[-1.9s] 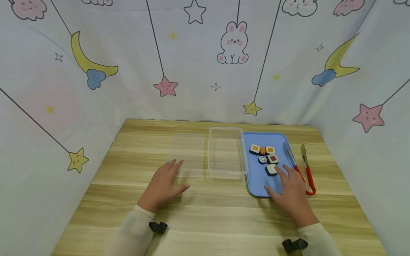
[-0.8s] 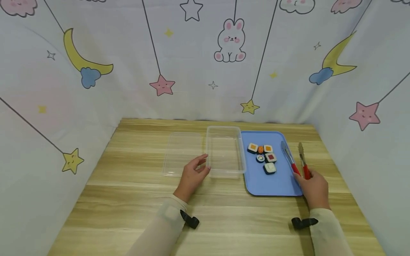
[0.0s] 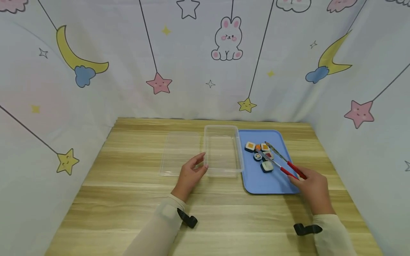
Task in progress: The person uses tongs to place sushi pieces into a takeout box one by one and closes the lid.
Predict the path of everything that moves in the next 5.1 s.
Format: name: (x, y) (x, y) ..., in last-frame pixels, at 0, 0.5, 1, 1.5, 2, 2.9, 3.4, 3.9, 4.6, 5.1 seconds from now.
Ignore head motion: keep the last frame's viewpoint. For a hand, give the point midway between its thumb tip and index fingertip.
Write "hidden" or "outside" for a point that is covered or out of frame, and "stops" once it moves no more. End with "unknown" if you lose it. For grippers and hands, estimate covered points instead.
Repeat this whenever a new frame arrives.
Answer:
red-handled metal tongs: (286, 166) (282, 162) (282, 161) (282, 156) (284, 160) (284, 161) (274, 150) (241, 141) (229, 138) (229, 141)
orange roe sushi: (258, 148) (258, 148) (258, 148) (253, 142) (254, 144) (257, 147) (244, 136) (216, 137) (209, 139) (208, 140)
right hand: (286, 172) (283, 167) (284, 167) (285, 162) (285, 166) (287, 166) (278, 156) (245, 144) (231, 141) (231, 145)

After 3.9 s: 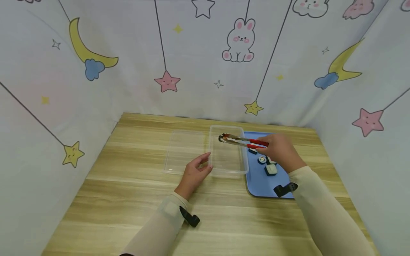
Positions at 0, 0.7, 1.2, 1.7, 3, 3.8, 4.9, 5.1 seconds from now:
red-handled metal tongs: (249, 143) (236, 140) (235, 143) (238, 144) (291, 152) (293, 163) (280, 162) (280, 162)
orange roe sushi: (222, 138) (215, 139) stops
right hand: (252, 147) (237, 143) (237, 146) (239, 148) (293, 157) (295, 168) (282, 166) (283, 166)

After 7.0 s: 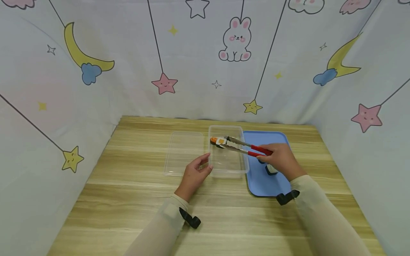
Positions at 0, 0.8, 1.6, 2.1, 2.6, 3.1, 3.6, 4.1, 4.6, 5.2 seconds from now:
red-handled metal tongs: (250, 149) (242, 150) (248, 147) (284, 149) (296, 161) (294, 158) (296, 157) (297, 158) (296, 159) (295, 151)
square sushi with orange center: (221, 142) (215, 150) stops
square sushi with orange center: (270, 150) (270, 150) (270, 150) (270, 150) (270, 150) (271, 149) (272, 147) (274, 146) (274, 146) (271, 136)
right hand: (253, 153) (246, 153) (252, 149) (286, 153) (298, 165) (297, 162) (297, 162) (299, 163) (298, 164) (297, 156)

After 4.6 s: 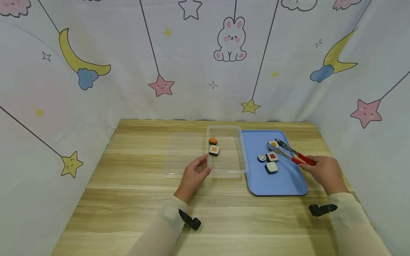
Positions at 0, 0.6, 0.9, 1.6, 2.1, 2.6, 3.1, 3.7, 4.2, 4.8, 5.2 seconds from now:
red-handled metal tongs: (295, 157) (294, 149) (283, 145) (251, 145) (243, 144) (243, 144) (244, 142) (279, 150) (300, 166) stops
square sushi with orange center: (272, 145) (269, 135) (256, 131) (226, 139) (222, 143) stops
right hand: (297, 162) (296, 154) (286, 149) (254, 148) (245, 148) (244, 148) (246, 146) (281, 154) (302, 171) stops

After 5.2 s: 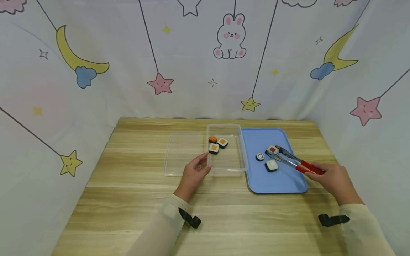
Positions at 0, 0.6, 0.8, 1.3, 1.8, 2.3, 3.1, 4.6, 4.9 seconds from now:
red-handled metal tongs: (299, 164) (299, 163) (299, 159) (283, 147) (259, 152) (245, 156) (241, 156) (289, 161) (287, 162)
square sushi with red center: (272, 151) (272, 148) (271, 143) (253, 133) (228, 144) (217, 155) (215, 159) stops
right hand: (302, 169) (302, 168) (302, 164) (287, 152) (263, 156) (249, 158) (244, 159) (292, 164) (290, 164)

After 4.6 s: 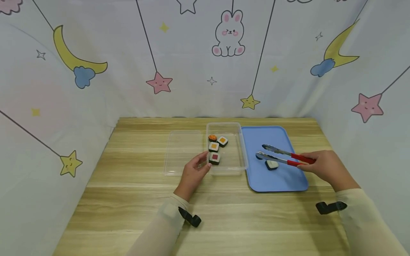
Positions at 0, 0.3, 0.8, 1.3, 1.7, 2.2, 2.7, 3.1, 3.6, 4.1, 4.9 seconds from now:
red-handled metal tongs: (290, 159) (287, 159) (287, 158) (282, 147) (266, 144) (248, 148) (245, 149) (249, 146) (279, 151) (302, 172) (304, 171)
small round sushi roll: (260, 155) (260, 155) (260, 153) (254, 139) (237, 139) (223, 148) (223, 152) stops
right hand: (292, 162) (290, 162) (291, 161) (286, 150) (270, 148) (251, 151) (248, 150) (253, 149) (283, 155) (306, 175) (308, 175)

